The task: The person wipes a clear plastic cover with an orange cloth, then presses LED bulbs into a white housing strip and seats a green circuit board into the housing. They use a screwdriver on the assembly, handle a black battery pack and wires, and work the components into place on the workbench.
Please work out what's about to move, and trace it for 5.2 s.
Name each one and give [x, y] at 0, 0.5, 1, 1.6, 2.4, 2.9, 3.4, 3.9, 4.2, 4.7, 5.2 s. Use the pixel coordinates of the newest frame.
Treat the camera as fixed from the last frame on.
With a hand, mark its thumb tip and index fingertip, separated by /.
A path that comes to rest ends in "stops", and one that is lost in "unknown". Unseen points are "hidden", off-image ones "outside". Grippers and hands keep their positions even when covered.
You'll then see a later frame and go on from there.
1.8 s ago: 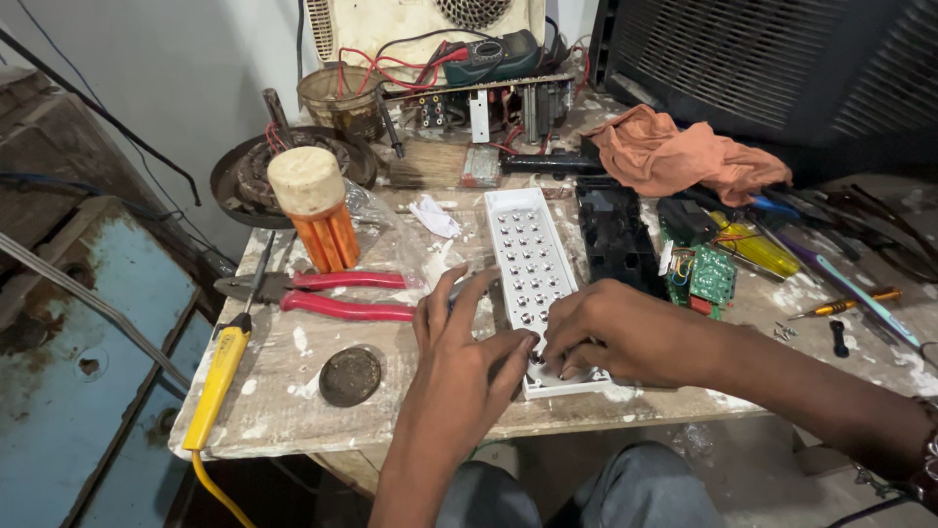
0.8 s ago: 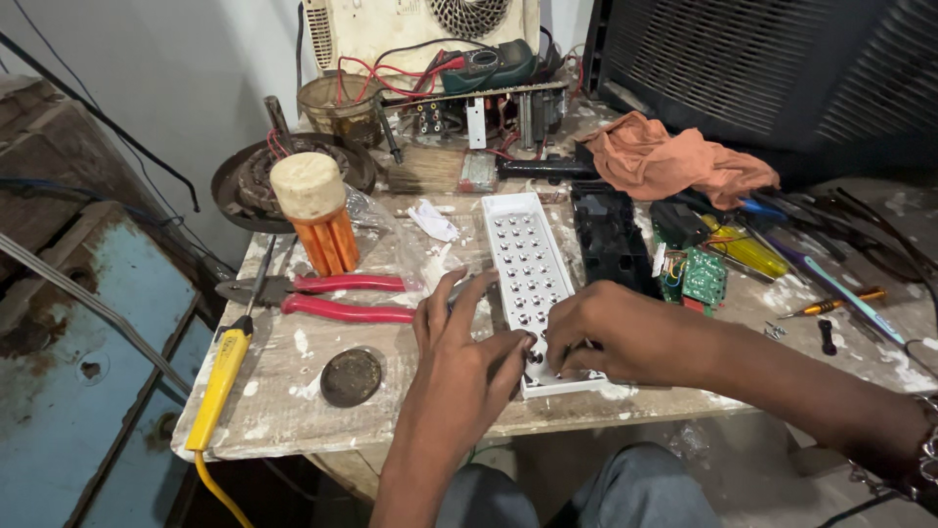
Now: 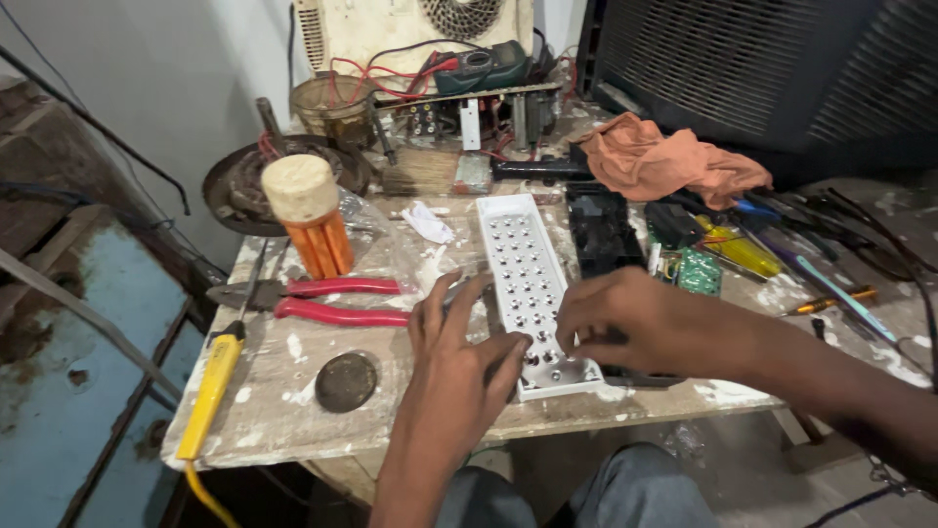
small orange screwdriver: [825, 304] [831, 304] [835, 303] [821, 279] [758, 286] [655, 259] [682, 323] [619, 356] [607, 359] [602, 359] [598, 355]
right hand: [579, 363]/[562, 346] [782, 294]/[757, 283] [826, 306]/[820, 300] [813, 278]/[792, 250] [757, 292]/[745, 260] [673, 287]/[666, 241] [670, 330]/[651, 325] [617, 359]/[591, 358] [604, 366]/[581, 357] [602, 364]/[576, 355] [594, 366]/[580, 353]

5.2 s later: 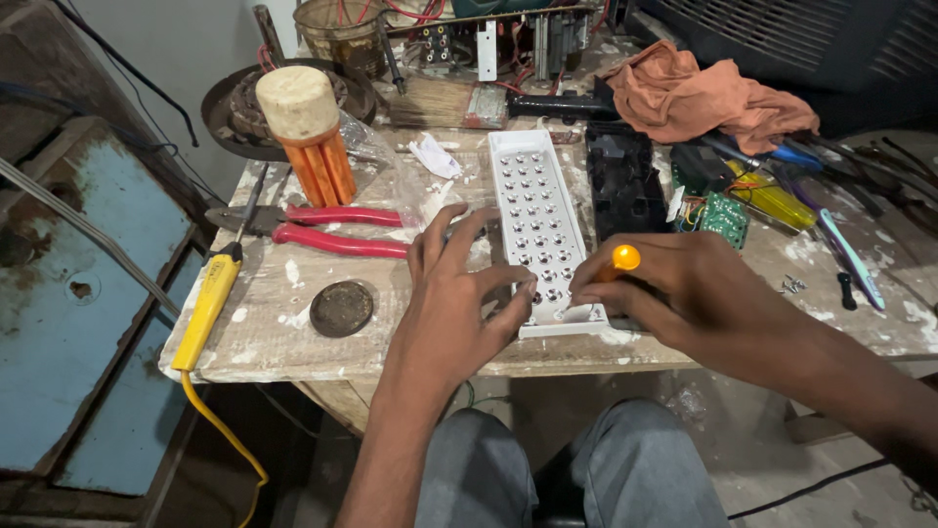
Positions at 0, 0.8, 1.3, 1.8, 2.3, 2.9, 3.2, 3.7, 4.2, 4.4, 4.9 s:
small orange screwdriver: [602, 276] [611, 270] [614, 268] [612, 267] [596, 257] [595, 257] [593, 249] [596, 266] [596, 265] [592, 267] [588, 267]
left hand: [521, 302]/[526, 283] [520, 302]/[527, 281] [520, 301]/[527, 280] [519, 303]/[527, 282] [528, 298]/[540, 274] [555, 313]/[566, 302] [560, 312]/[575, 302] [567, 314]/[566, 296] [570, 308]/[572, 287] [572, 307]/[568, 288] [568, 309]/[568, 296]
right hand: [599, 300]/[585, 288] [605, 293]/[588, 285] [607, 290]/[591, 282] [603, 287]/[585, 281] [586, 285]/[575, 265] [590, 281]/[578, 263] [583, 274]/[572, 253] [625, 259]/[600, 220] [623, 252]/[606, 215] [609, 261]/[620, 231] [598, 255]/[599, 209]

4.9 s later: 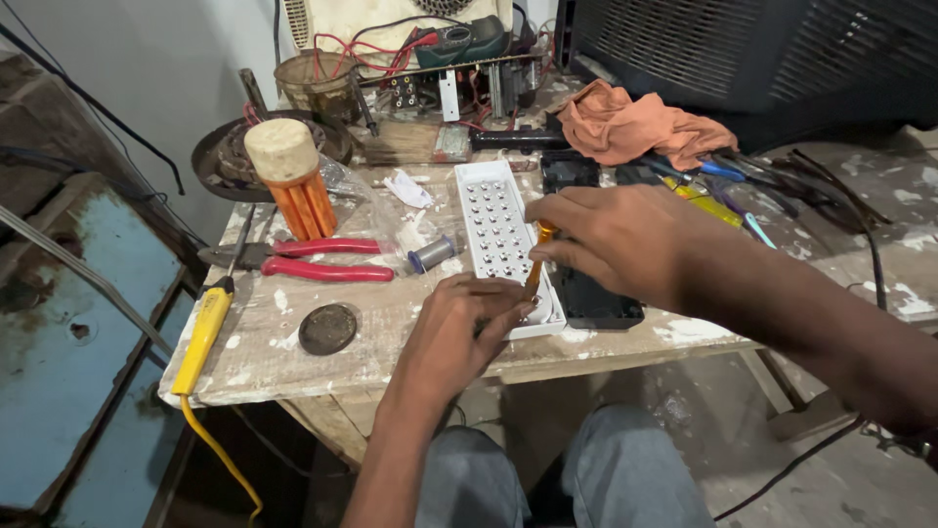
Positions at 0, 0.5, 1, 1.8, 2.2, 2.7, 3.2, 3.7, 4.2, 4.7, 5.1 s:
left hand: [526, 310]/[527, 300] [522, 314]/[524, 303] [521, 315]/[523, 304] [522, 319]/[526, 302] [519, 317]/[526, 303] [526, 320]/[527, 297] [551, 284]/[551, 263] [532, 283]/[527, 266] [539, 287]/[543, 274] [559, 294]/[529, 241] [539, 277]/[528, 257]
right hand: [541, 259]/[540, 221] [535, 255]/[561, 231] [550, 253]/[553, 235] [532, 261]/[558, 242] [542, 259]/[569, 232] [560, 255]/[551, 242] [561, 258]/[549, 244] [548, 267]/[534, 235] [570, 268]/[548, 244] [574, 270]/[552, 249] [568, 260]/[549, 243]

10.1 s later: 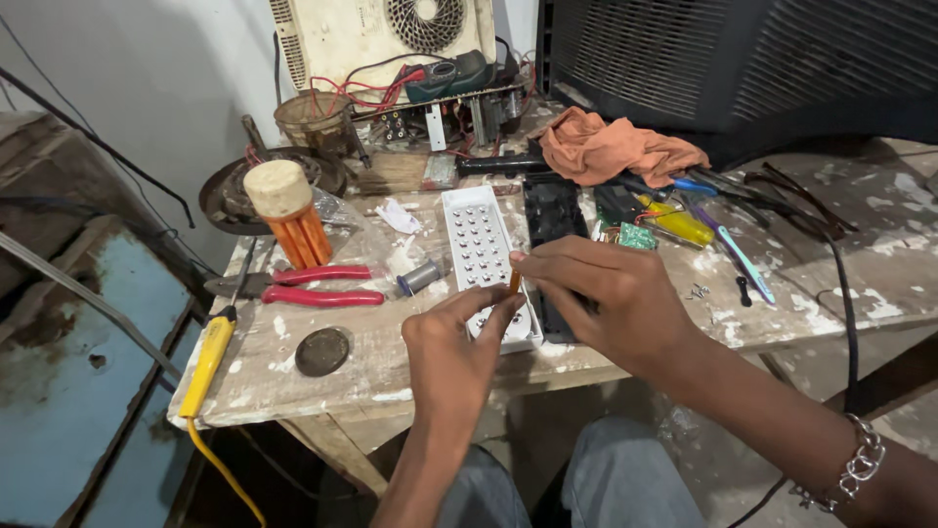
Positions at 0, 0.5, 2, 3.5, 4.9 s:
small orange screwdriver: [514, 283] [507, 290] hidden [516, 204] [484, 170]
left hand: [514, 301]/[505, 287] [506, 307]/[505, 287] [535, 349]/[465, 296] [536, 344]/[462, 305] [538, 341]/[461, 307]
right hand: [541, 282]/[522, 264] [535, 286]/[518, 262] [540, 327]/[533, 311] [526, 202]/[528, 205] [499, 176]/[506, 164]

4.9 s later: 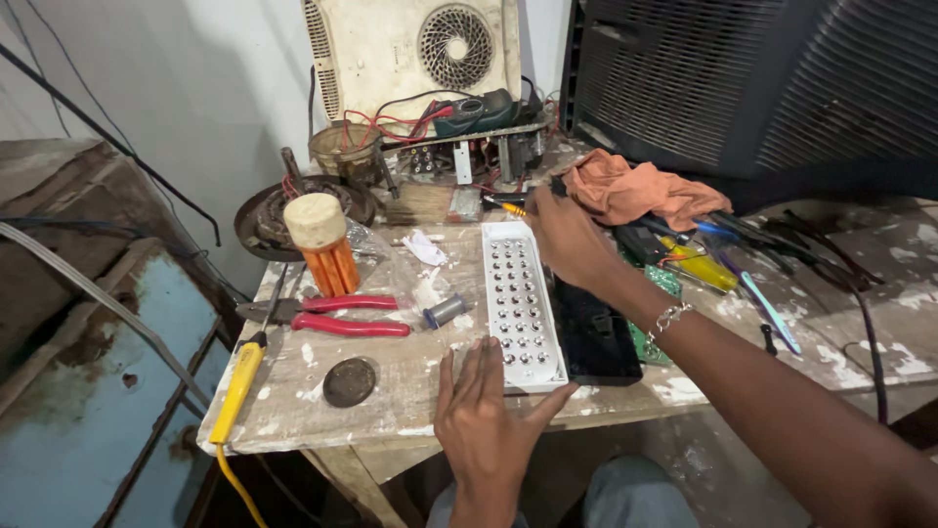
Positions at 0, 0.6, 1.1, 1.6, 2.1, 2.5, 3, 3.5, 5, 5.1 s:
small orange screwdriver: [514, 210] [552, 273] [692, 252] [745, 268] [787, 281] [787, 300] hidden hidden [811, 345] [811, 345]
small green circuit board with wired black battery pack: [661, 285] [661, 285] [661, 285] [661, 285] [661, 285] [661, 285] [661, 285] [661, 285] [666, 248] [674, 245]
left hand: [566, 384]/[489, 346] [566, 384]/[489, 342] [606, 380]/[550, 322] [701, 376]/[683, 329] [678, 358]/[664, 322] [673, 354]/[654, 327] [670, 350]/[659, 333] [555, 332]/[536, 308] [558, 338]/[533, 317] [560, 340]/[537, 318]
right hand: [529, 217]/[535, 206] [543, 285]/[555, 278] [677, 266]/[685, 256] [782, 264]/[791, 261] [796, 294]/[798, 285] [806, 313]/[802, 299] [731, 309]/[733, 292] [680, 321]/[658, 250] [690, 270]/[674, 238] [696, 268]/[675, 248]

